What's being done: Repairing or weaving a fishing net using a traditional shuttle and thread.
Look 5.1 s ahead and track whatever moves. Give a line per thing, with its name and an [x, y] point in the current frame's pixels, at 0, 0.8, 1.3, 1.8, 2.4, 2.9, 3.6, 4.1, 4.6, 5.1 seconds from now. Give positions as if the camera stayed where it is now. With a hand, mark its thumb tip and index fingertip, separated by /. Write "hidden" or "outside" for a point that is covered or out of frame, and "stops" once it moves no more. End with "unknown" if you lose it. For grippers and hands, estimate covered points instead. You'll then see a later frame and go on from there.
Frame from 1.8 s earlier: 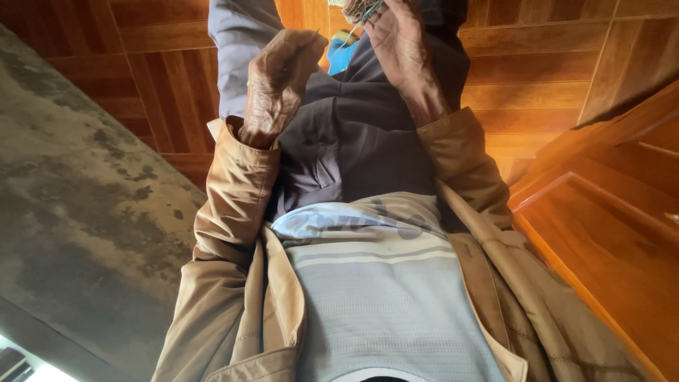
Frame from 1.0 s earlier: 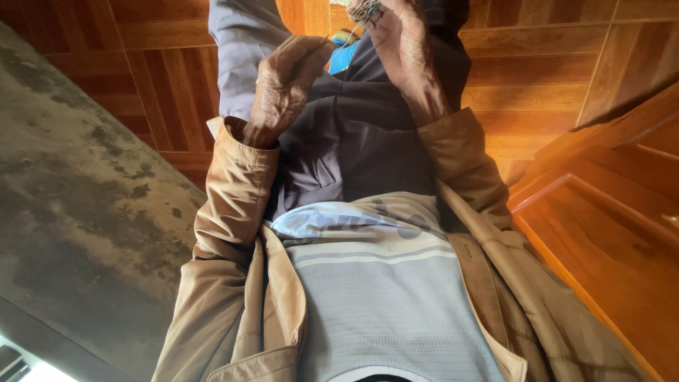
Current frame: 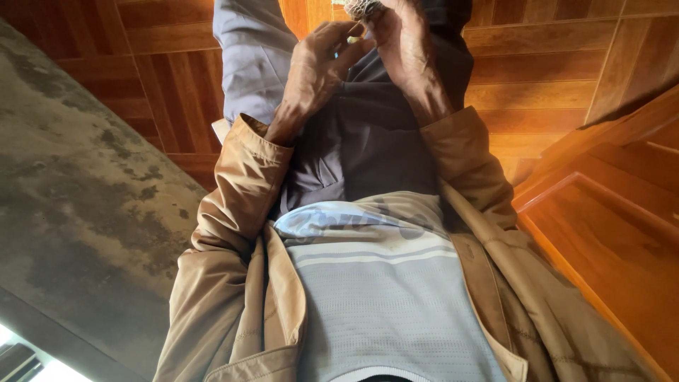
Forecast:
thin wooden netting shuttle: [339, 51] [345, 8] [339, 8] [327, 8] [340, 10] [342, 10] [335, 13] [334, 15] [358, 40] [326, 23]
left hand: [370, 44]/[364, 33] [368, 4]/[356, 22] [353, 13]/outside [349, 19]/[338, 7] [362, 16]/outside [363, 15]/outside [363, 23]/outside [357, 15]/outside [380, 42]/[382, 32] [361, 18]/[357, 20]
right hand: outside outside outside outside outside outside/[383, 1] outside stops

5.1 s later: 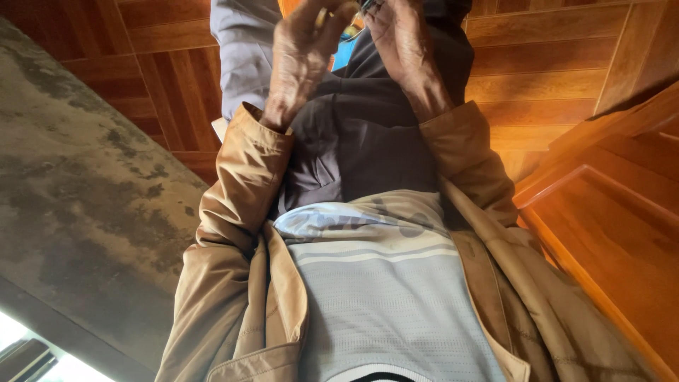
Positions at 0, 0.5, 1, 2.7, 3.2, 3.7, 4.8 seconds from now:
left hand: [357, 11]/[353, 13] [370, 15]/[367, 26] outside/[346, 38] [367, 14]/[364, 12] [356, 18]/[353, 25] [360, 9]/[356, 21] outside

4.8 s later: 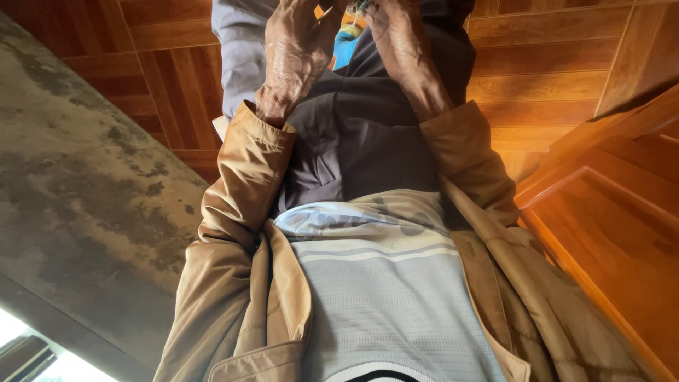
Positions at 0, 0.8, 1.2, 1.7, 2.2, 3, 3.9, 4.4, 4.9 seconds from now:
thin wooden netting shuttle: hidden hidden [306, 8] hidden hidden [314, 8] [315, 7] [315, 7] [312, 47]
left hand: outside outside outside [343, 10]/[337, 14] [351, 7]/[347, 11] outside/[337, 4] outside/[332, 8] outside [293, 18]/outside
right hand: outside outside outside outside outside outside [359, 2]/outside unknown

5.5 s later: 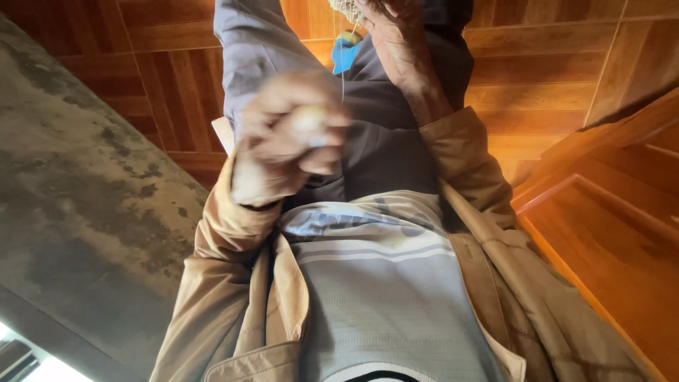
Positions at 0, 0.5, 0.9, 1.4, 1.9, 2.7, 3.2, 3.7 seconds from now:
thin wooden netting shuttle: [312, 123] [439, 89] [368, 45] [311, 10] [314, 13] [312, 17] [304, 17] [302, 18]
left hand: [321, 114]/[341, 115] [357, 137]/[429, 81] [340, 20]/[332, 33] [337, 13]/[330, 28] [344, 17]/[343, 26] [343, 18]/[337, 31] [337, 10]/[331, 20] [335, 11]/[318, 42]
right hand: [363, 0]/outside outside outside outside [352, 3]/[355, 1] [350, 4]/[356, 10] [352, 3]/[358, 6] [353, 4]/[357, 1]

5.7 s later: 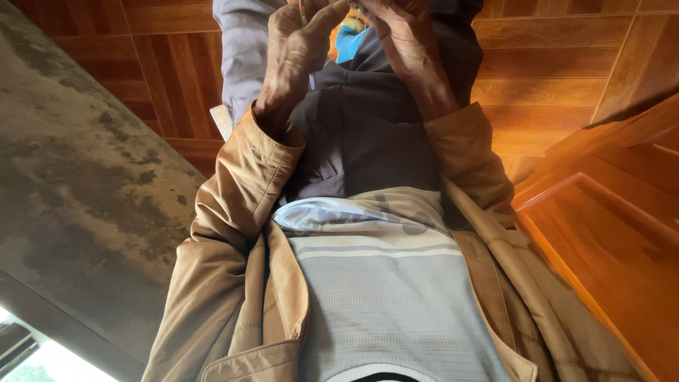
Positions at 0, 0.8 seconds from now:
thin wooden netting shuttle: [301, 7] [322, 8]
left hand: [345, 4]/[319, 34] [365, 6]/[357, 15]

